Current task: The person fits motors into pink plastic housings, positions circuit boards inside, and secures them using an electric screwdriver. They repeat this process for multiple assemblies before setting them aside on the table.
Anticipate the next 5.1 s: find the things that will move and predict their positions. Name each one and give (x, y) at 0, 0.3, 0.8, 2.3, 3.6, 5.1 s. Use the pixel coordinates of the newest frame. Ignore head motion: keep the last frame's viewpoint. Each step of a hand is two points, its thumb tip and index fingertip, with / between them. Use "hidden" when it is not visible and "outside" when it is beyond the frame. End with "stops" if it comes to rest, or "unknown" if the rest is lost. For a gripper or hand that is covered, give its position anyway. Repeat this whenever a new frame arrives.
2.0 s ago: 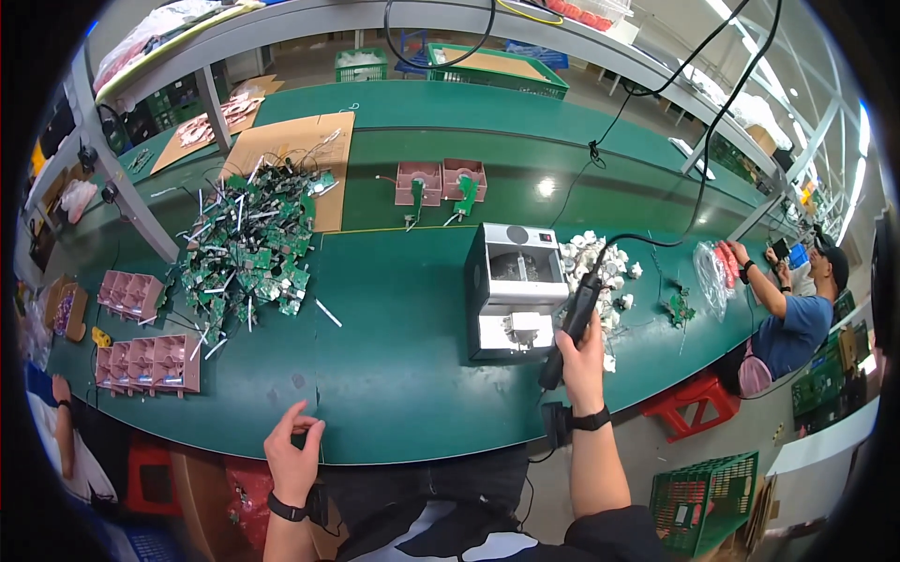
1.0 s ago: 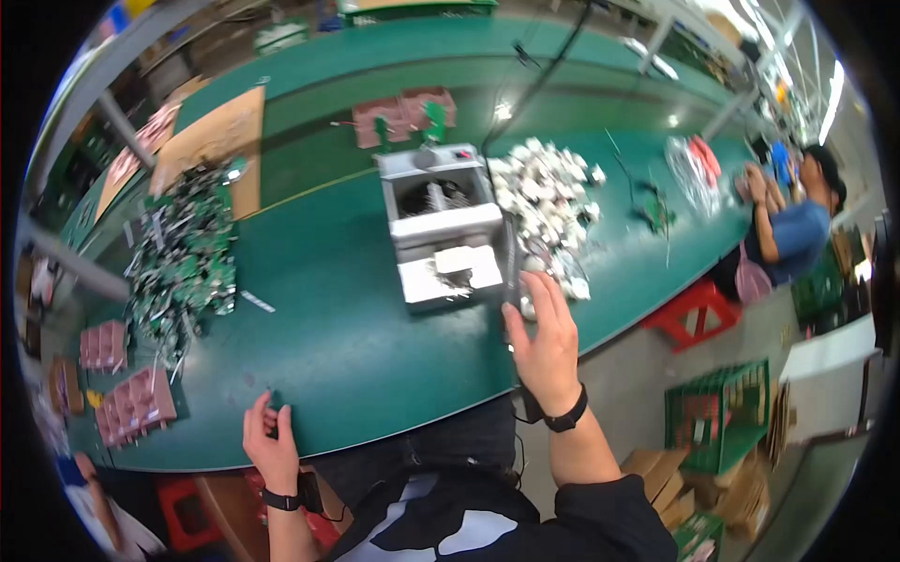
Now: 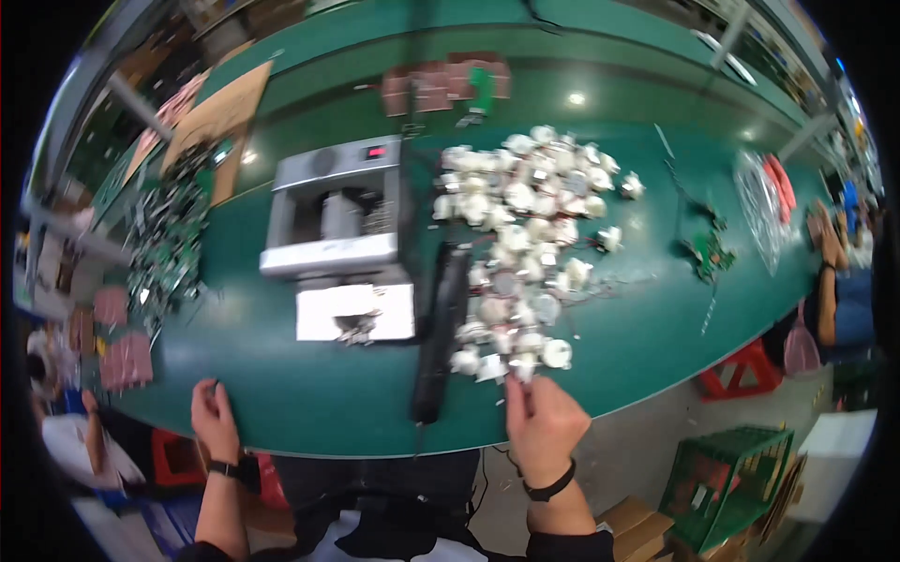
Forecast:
pink plastic housing: (138, 358) (138, 358) (138, 358) (222, 375) (306, 383) (362, 387)
pink plastic housing: (124, 361) (124, 361) (123, 357) (196, 378) (258, 393) (280, 380)
left hand: (217, 388)/(213, 384) (244, 372)/(237, 368) (131, 351)/(129, 350) (222, 385)/(218, 358) (260, 437)/(241, 414) (294, 425)/(291, 415)
right hand: (513, 381)/(525, 394) (553, 353)/(563, 365) (573, 367)/(580, 367) (560, 371)/(568, 372) (353, 433)/(338, 421) (401, 428)/(396, 421)

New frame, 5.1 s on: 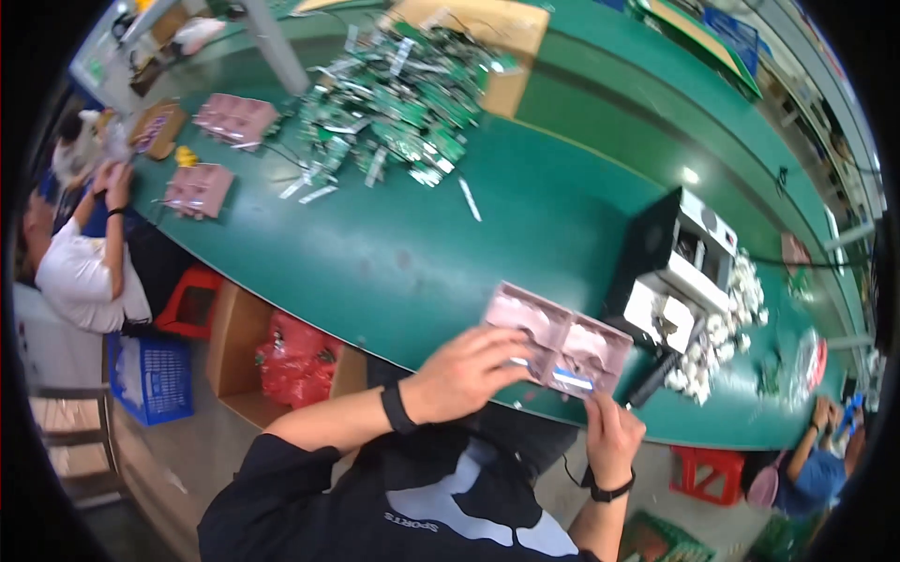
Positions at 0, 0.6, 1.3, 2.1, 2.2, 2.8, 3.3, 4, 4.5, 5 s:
green circuit board: hidden (408, 125) (441, 108) (618, 479) (650, 478) (646, 446) (647, 439) (606, 442) (610, 455) (562, 438)
left hand: (503, 375)/(517, 366) (402, 148)/(419, 135) (421, 107)/(427, 105) (539, 429)/(565, 380) (550, 393)/(598, 322) (551, 382)/(615, 326) (553, 384)/(614, 327) (561, 388)/(606, 345) (567, 391)/(595, 364) (555, 394)/(583, 374)
right hand: (587, 400)/(593, 394) (572, 416)/(583, 408) (569, 419)/(582, 405) (567, 493)/(621, 470) (611, 475)/(663, 468) (619, 434)/(661, 439) (623, 430)/(663, 432) (598, 439)/(621, 438) (605, 453)/(620, 449) (566, 452)/(569, 439)

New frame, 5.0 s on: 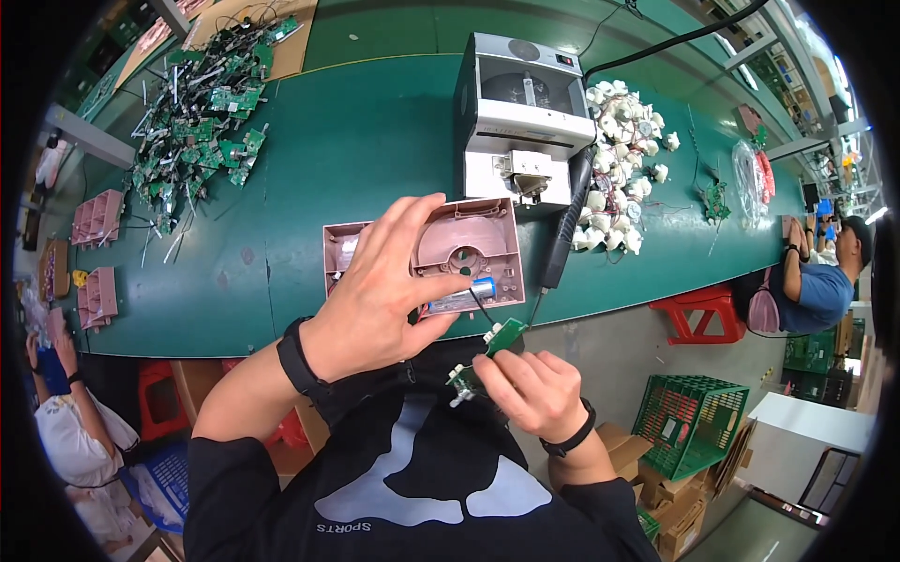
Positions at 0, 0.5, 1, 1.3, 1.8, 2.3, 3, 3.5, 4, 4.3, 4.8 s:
pink plastic housing: (467, 256) (464, 315) (467, 304) (478, 275) (477, 256) stops
pink plastic housing: (352, 259) (352, 259) (352, 259) (352, 259) (352, 259) (352, 259) (352, 259) (352, 259) (366, 268) (364, 272) (366, 286)
green circuit board: (487, 358) (472, 395) (479, 378) (483, 338) (460, 318) stops
green circuit board: hidden hidden hidden hidden hidden hidden (220, 112) (362, 370) (464, 478) (454, 488) (426, 481)
green circuit board: hidden hidden hidden hidden hidden hidden (318, 159) (302, 195) stops
left hand: (442, 316)/(458, 282) (417, 377)/(454, 344) (429, 363)/(460, 331) (454, 328)/(472, 297) (469, 308)/(475, 276) (346, 175)/(335, 139) (199, 112)/(193, 97) (383, 431)/(352, 320) (362, 315)/(353, 216) (367, 309)/(363, 226) (362, 331)/(367, 272)
right hand: (493, 373)/(481, 359) (517, 316)/(508, 285) (476, 352)/(465, 332) (486, 334)/(474, 338) (471, 362)/(490, 368) (490, 400)/(500, 395) (473, 367)/(471, 338) (405, 381)/(405, 325) (505, 469)/(507, 438) (486, 481)/(491, 445) (457, 474)/(464, 443)

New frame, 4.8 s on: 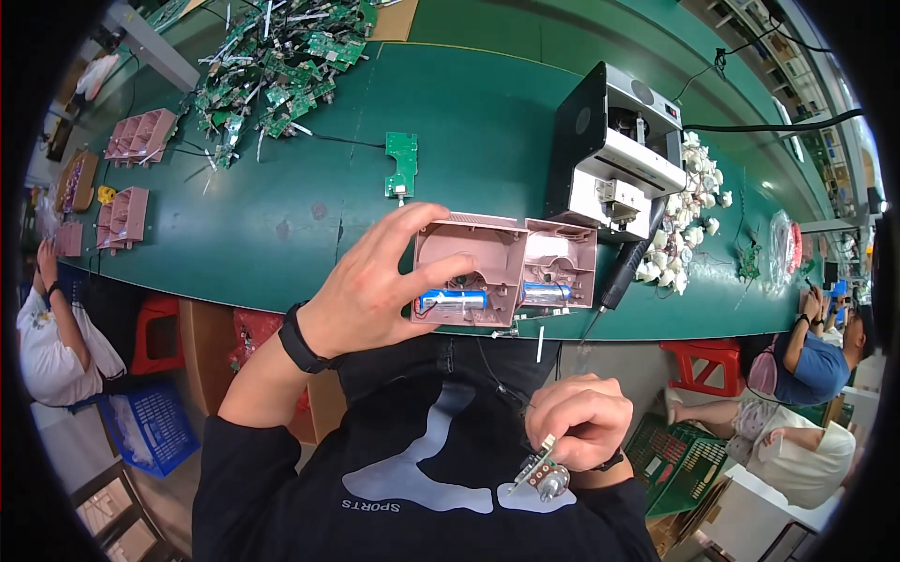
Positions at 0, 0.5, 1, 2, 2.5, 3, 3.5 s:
pink plastic housing: (467, 270) (472, 281) (423, 296) (466, 259) (475, 256) (474, 254) (484, 255)
green circuit board: (537, 465) (451, 408) (461, 392) (437, 327) (452, 325) stops
small white wired motor: hidden hidden hidden hidden hidden (664, 251) (738, 222)
left hand: (436, 312)/(473, 257) (432, 332)/(474, 304) (398, 350)/(434, 328) (440, 308)/(464, 282) (443, 298)/(465, 274) (418, 304)/(455, 261) (409, 332)/(412, 257)
right hand: (529, 464)/(540, 436) (461, 415)/(485, 386) (542, 336)/(549, 310) (457, 351)/(464, 332) (629, 326)/(630, 317) (665, 284)/(668, 252) (742, 233)/(743, 217)

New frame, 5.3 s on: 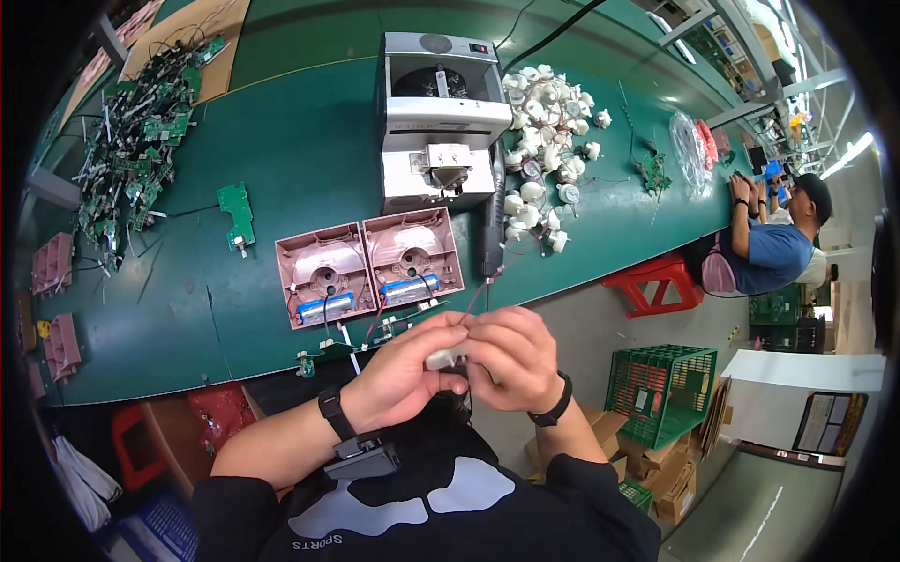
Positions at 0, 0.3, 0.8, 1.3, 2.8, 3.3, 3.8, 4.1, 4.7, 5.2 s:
small white wired motor: (453, 357) (474, 353) (490, 346) (509, 354) (533, 275) (567, 339) (497, 371) (468, 382) (383, 371) (367, 380)
small white wired motor: (437, 361) (455, 366) (474, 358) (500, 362) (526, 289) (547, 368) (479, 389) (446, 406) (362, 403) (322, 400)
bunch of white motors: (534, 214) (534, 214) (534, 214) (534, 214) (534, 214) (534, 214) (531, 197) (540, 150) (549, 154) (541, 150)
left hand: (455, 319)/(484, 324) (475, 330)/(494, 340) (490, 320)/(509, 331) (519, 328)/(530, 343) (524, 242)/(539, 257) (571, 335)/(569, 357) (504, 366)/(518, 367) (467, 384)/(487, 368) (367, 376)/(384, 335) (346, 396)/(353, 355)
right hand: (480, 347)/(477, 336) (526, 276)/(525, 259) (530, 276)/(521, 266) (537, 272)/(536, 265) (575, 281)/(567, 264) (565, 265)/(572, 259) (525, 218)/(524, 189) (550, 166)/(552, 137) (543, 176)/(550, 158) (549, 183)/(549, 157)

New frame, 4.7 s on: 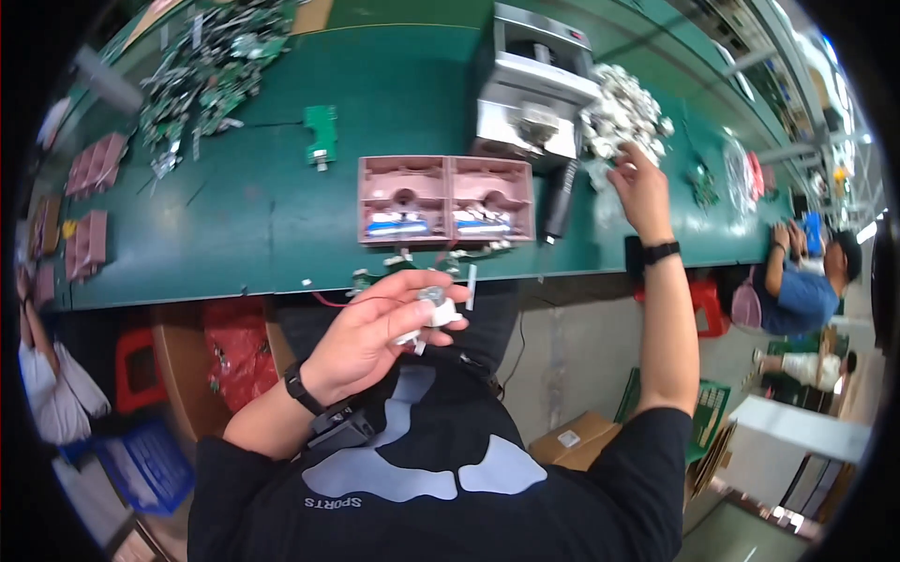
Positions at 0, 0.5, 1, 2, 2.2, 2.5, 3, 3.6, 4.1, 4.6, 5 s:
small white wired motor: (440, 306) (421, 311) (438, 329) (435, 321) (443, 323) (461, 327) (527, 225) (485, 224) (491, 217) (473, 212) (473, 212)
small white wired motor: (411, 336) (369, 326) (351, 324) (384, 334) (395, 342) (414, 365) hidden hidden hidden (374, 306) (375, 315)
left hand: (424, 307)/(446, 273) (398, 324)/(412, 286) (389, 334)/(399, 289) (428, 341)/(448, 301) (428, 334)/(452, 318) (442, 314)/(470, 334) (473, 302)/(481, 270) (467, 301)/(475, 281) (471, 308)/(479, 290) (413, 310)/(403, 253) (400, 332)/(399, 249)
right hand: (604, 168)/(612, 152) (610, 174)/(613, 150) (444, 361)/(431, 323) (437, 338)/(443, 312) (439, 347)/(444, 319) (465, 352)/(469, 322) (542, 236)/(548, 212) (491, 233)/(490, 211) (497, 229)/(498, 222) (449, 272)/(440, 244) (398, 319)/(389, 285)

